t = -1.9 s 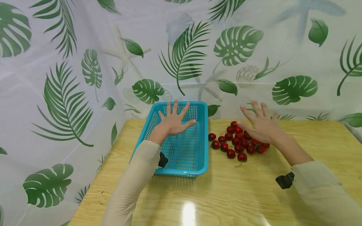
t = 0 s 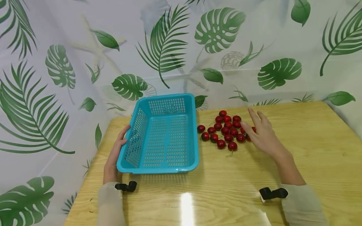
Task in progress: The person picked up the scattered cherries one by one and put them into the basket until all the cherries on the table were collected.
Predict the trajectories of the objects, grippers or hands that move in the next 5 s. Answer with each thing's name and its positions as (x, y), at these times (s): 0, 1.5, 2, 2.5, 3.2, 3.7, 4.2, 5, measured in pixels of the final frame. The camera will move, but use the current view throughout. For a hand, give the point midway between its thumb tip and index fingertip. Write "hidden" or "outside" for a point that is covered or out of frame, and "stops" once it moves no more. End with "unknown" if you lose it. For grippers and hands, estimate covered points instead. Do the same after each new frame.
red cherry with stem: (232, 146) (232, 146) (232, 146) (232, 146) (232, 146) (232, 146) (221, 131) (171, 156)
right hand: (246, 116) (253, 131) (251, 136) (247, 129) (235, 152) (241, 149) (229, 137) (187, 152)

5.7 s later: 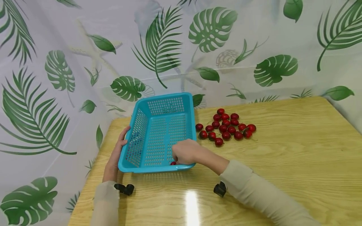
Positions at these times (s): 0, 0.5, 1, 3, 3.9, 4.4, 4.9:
red cherry with stem: (247, 133) (247, 133) (247, 133) (247, 133) (247, 133) (247, 135) (238, 131)
right hand: (186, 158) (179, 153) (215, 124) (261, 146) (252, 138) (255, 139) (244, 135)

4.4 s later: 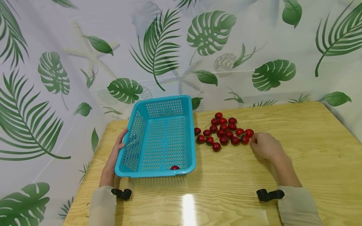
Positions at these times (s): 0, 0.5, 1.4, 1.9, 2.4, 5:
red cherry with stem: (245, 139) (236, 135) (166, 144) (168, 154) (173, 156) (176, 155)
right hand: (253, 143) (242, 139) (183, 142) (183, 147) (185, 147) (238, 136)

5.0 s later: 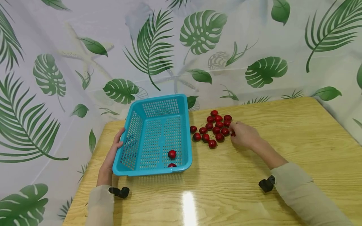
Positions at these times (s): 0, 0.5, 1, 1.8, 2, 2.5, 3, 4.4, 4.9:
red cherry with stem: (233, 134) (237, 136) (236, 137) (234, 129) (226, 130) (200, 123) (171, 136) (163, 162) (165, 160)
right hand: (233, 133) (239, 134) (239, 133) (240, 128) (236, 126) (211, 122) (188, 135) (171, 152) (165, 146)

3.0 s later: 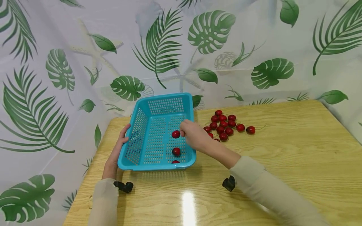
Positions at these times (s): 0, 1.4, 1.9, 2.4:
red cherry with stem: (176, 134) (167, 159) (170, 157) (170, 157)
right hand: (193, 133) (175, 150) (169, 144) (193, 125)

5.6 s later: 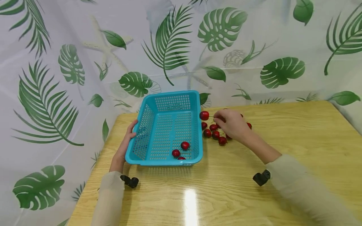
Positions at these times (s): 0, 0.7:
red cherry with stem: (204, 116) (172, 130)
right hand: (216, 119) (187, 131)

